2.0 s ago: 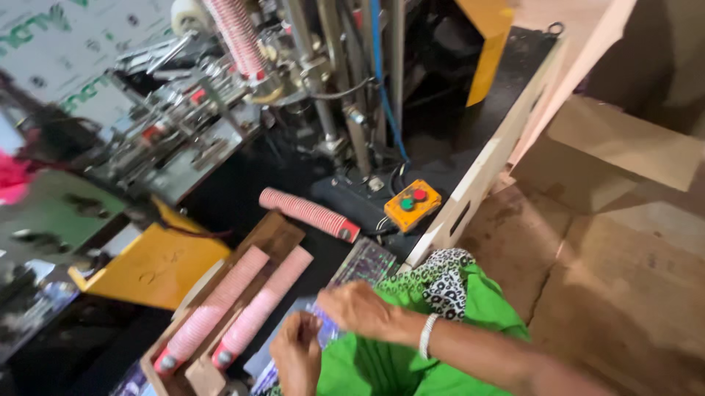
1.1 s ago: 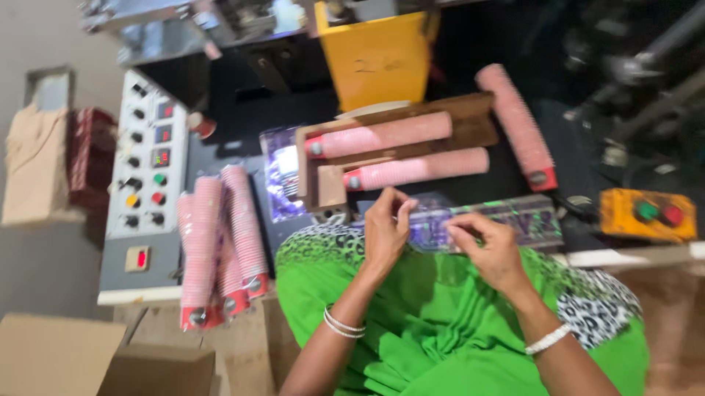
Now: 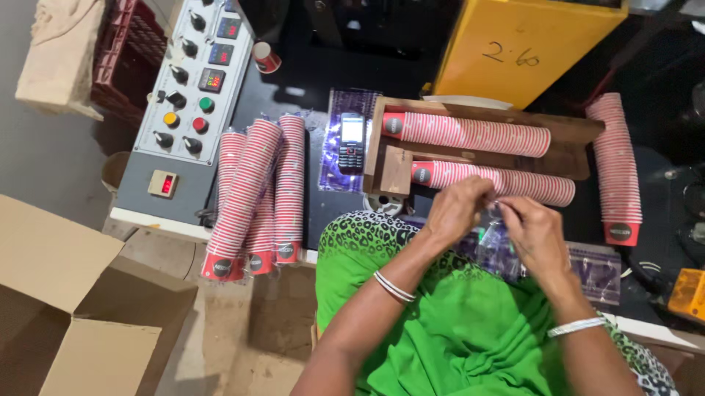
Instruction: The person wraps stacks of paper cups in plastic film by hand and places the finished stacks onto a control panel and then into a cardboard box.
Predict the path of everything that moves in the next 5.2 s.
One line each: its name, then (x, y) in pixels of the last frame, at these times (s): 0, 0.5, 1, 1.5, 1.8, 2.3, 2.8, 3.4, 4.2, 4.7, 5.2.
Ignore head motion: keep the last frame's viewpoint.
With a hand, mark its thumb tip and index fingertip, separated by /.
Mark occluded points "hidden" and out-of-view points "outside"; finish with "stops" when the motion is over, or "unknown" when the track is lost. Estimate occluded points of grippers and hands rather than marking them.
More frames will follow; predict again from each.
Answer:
red striped paper cup stack: (467, 134) (467, 134) (478, 137) (521, 359) (558, 394) outside (500, 353) outside outside outside outside
clear purple-printed plastic sleeve: (493, 236) (471, 198) (430, 199) (567, 302) (570, 294) outside (542, 291) outside outside outside outside
left hand: (481, 209)/(488, 199) (441, 149)/(438, 149) (419, 128)/(411, 134) (565, 285)/(553, 276) (540, 221)/(535, 219) (692, 394)/outside outside (664, 364)/(643, 363) outside outside outside
right hand: (503, 208)/(503, 198) (548, 178)/(547, 176) (520, 195)/(530, 172) (534, 322)/(544, 284) (605, 365)/(547, 309) (582, 392)/(547, 343) outside/(487, 395) outside outside outside outside

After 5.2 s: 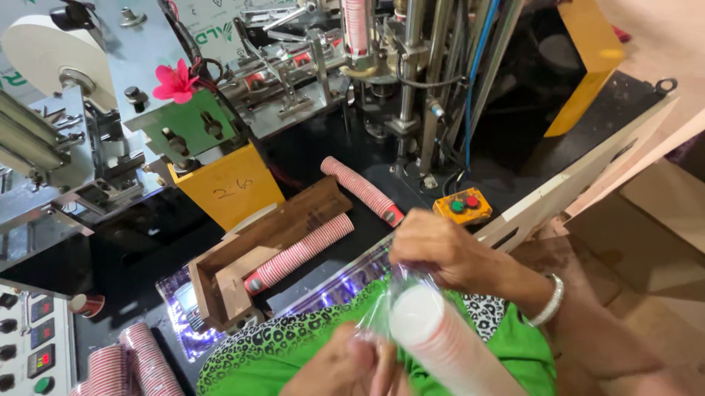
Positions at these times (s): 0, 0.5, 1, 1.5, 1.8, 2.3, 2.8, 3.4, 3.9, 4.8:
red striped paper cup stack: (452, 346) (439, 296) (387, 324) (372, 308) (373, 304) outside (227, 309) outside outside outside
red striped paper cup stack: (300, 253) (300, 253) (300, 253) (300, 253) (300, 253) (300, 253) (300, 253) (300, 253) (313, 255) (262, 246)
clear purple-printed plastic sleeve: (441, 335) (439, 296) (385, 311) (368, 295) (369, 295) (355, 392) (227, 309) outside outside outside
left hand: (381, 341)/(375, 383) (310, 233)/(338, 255) (395, 301)/(396, 298) (360, 289)/(349, 289) (348, 280)/(338, 280) (331, 368)/(323, 357) (263, 389)/(207, 358) outside (276, 296)/(261, 274) (317, 231)/(316, 223)
right hand: (394, 279)/(394, 261) (388, 215)/(378, 204) (384, 287)/(373, 273) (380, 298)/(372, 281) (361, 340)/(361, 269) (382, 342)/(387, 339) (275, 240)/(276, 247) (358, 283)/(356, 280) (362, 229)/(366, 225) (357, 200)/(372, 164)

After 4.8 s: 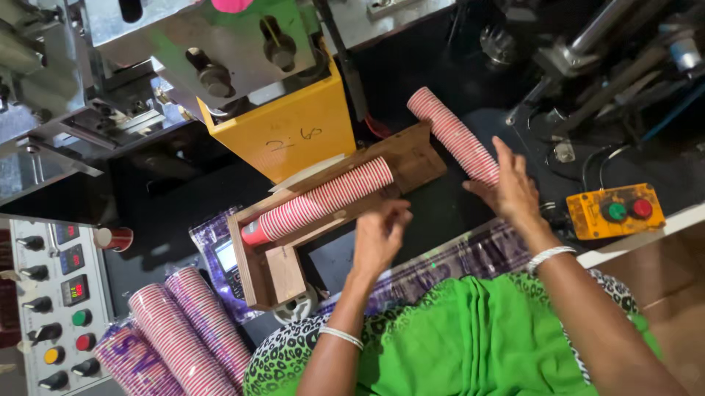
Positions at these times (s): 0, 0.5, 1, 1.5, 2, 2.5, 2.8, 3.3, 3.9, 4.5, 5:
red striped paper cup stack: (457, 137) (453, 159) (439, 206) (370, 228) (364, 227) (371, 227) stops
clear purple-printed plastic sleeve: hidden hidden hidden hidden hidden hidden hidden (476, 245) (473, 271) (458, 288) (437, 293)
single red paper cup: hidden hidden hidden (429, 201) (460, 182) (405, 160) hidden hidden hidden hidden hidden
left hand: (401, 216)/(401, 205) (461, 253)/(465, 251) (391, 239)/(378, 230) (405, 232)/(404, 199) (426, 235)/(437, 197) (376, 193)/(373, 180) (372, 194)/(374, 182) (446, 287)/(459, 267) (472, 282)/(465, 254) (455, 272)/(454, 268) (422, 274)/(423, 268)
right hand: (464, 186)/(499, 136) (427, 97)/(427, 83) (482, 183)/(486, 181) (442, 204)/(447, 197) (462, 188)/(466, 190) (412, 145)/(414, 143) (469, 193)/(479, 178) (521, 253)/(518, 247) (486, 287)/(492, 286) (454, 290)/(475, 299) (449, 275)/(446, 265)

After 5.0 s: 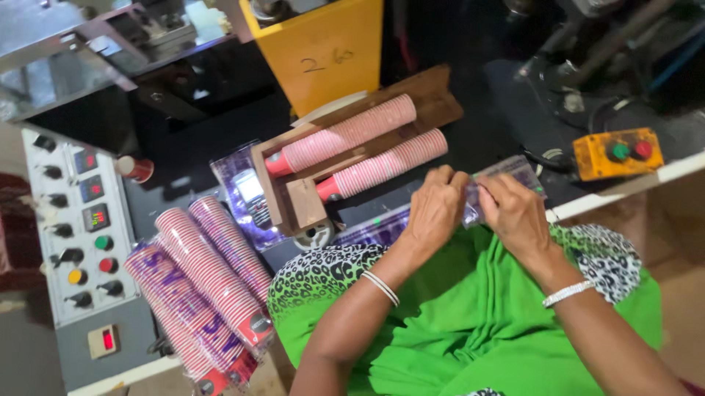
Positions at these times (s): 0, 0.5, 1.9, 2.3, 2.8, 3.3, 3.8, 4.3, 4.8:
red striped paper cup stack: (342, 135) (342, 135) (342, 135) (342, 135) (342, 135) (342, 135) (380, 131) (494, 285) (484, 305)
clear purple-printed plastic sleeve: (470, 207) (451, 201) (429, 180) (398, 184) (393, 185) (390, 195) (374, 206) (466, 248) (491, 256)
single red paper cup: hidden hidden hidden (412, 104) (467, 89) (454, 139) hidden hidden hidden
left hand: (455, 190)/(458, 184) (442, 175)/(450, 167) (407, 148)/(406, 153) (373, 144)/(364, 153) (365, 143)/(357, 147) (352, 146)/(340, 151) (329, 152)/(318, 159) (479, 232)/(468, 226) (507, 257)/(500, 254)
right hand: (483, 190)/(481, 179) (464, 172)/(464, 162) (461, 143)/(458, 141) (418, 102)/(419, 96) (472, 90)/(466, 82) (459, 135)/(460, 127) (423, 142)/(433, 99) (497, 256)/(479, 229) (548, 329)/(474, 280)

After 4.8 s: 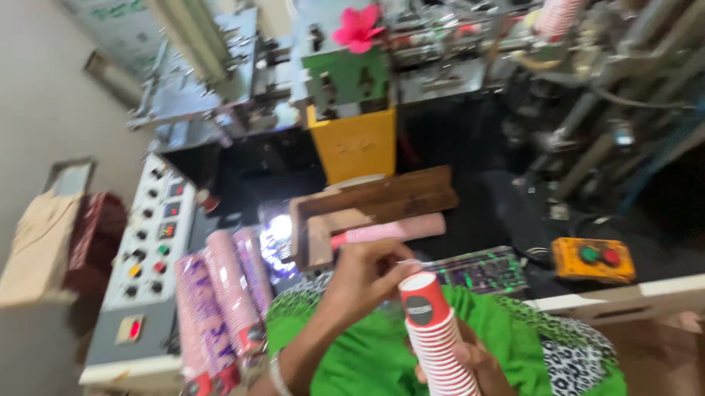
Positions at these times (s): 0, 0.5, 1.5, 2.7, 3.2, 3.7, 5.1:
red striped paper cup stack: (438, 346) (474, 343) (468, 312) (555, 361) (702, 212) (479, 310) (460, 363)
clear purple-printed plastic sleeve: (413, 270) (468, 286) (462, 307) (530, 348) (686, 207) (477, 295) (465, 356)
left hand: (421, 269)/(419, 269) (472, 351)/(486, 348) (473, 311)/(466, 308) (452, 337)/(452, 333) (447, 215)/(460, 249) (507, 308)/(509, 292) (455, 319)/(446, 312)
right hand: (464, 348)/(425, 313) (481, 291)/(480, 275) (512, 373)/(495, 351) (563, 327)/(569, 298) (546, 232)/(553, 218) (500, 278)/(504, 268) (484, 306)/(485, 314)

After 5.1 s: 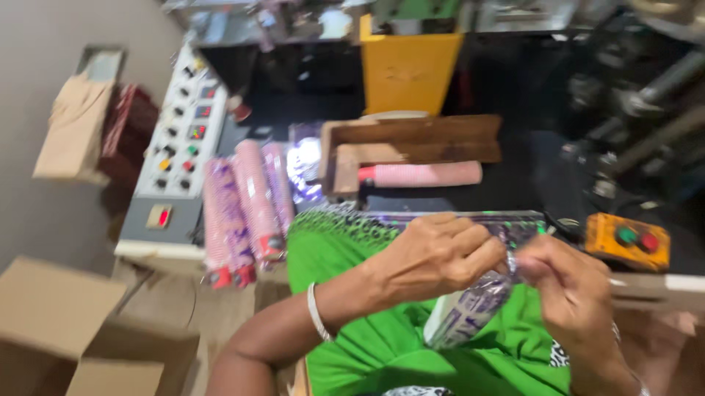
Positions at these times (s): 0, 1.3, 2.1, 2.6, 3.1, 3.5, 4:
red striped paper cup stack: (468, 308) (236, 212) stops
red striped paper cup stack: (421, 174) (431, 157) (377, 124) (374, 118) (385, 102) (387, 104) (385, 99)
long red striped paper cup stack: hidden hidden outside outside (568, 121) (452, 163) (443, 152)
clear purple-printed plastic sleeve: (471, 303) (236, 212) stops
left hand: (493, 264)/(486, 255) (378, 167)/(386, 138) (388, 143)/(383, 120) (385, 139)/(380, 119) (391, 114)/(390, 109) (391, 116)/(388, 110) (390, 109)/(386, 107)
right hand: (522, 258)/(520, 267) (487, 161)/(485, 161) outside outside (467, 128)/(483, 120) (412, 185)/(411, 182) (486, 148)/(515, 142)

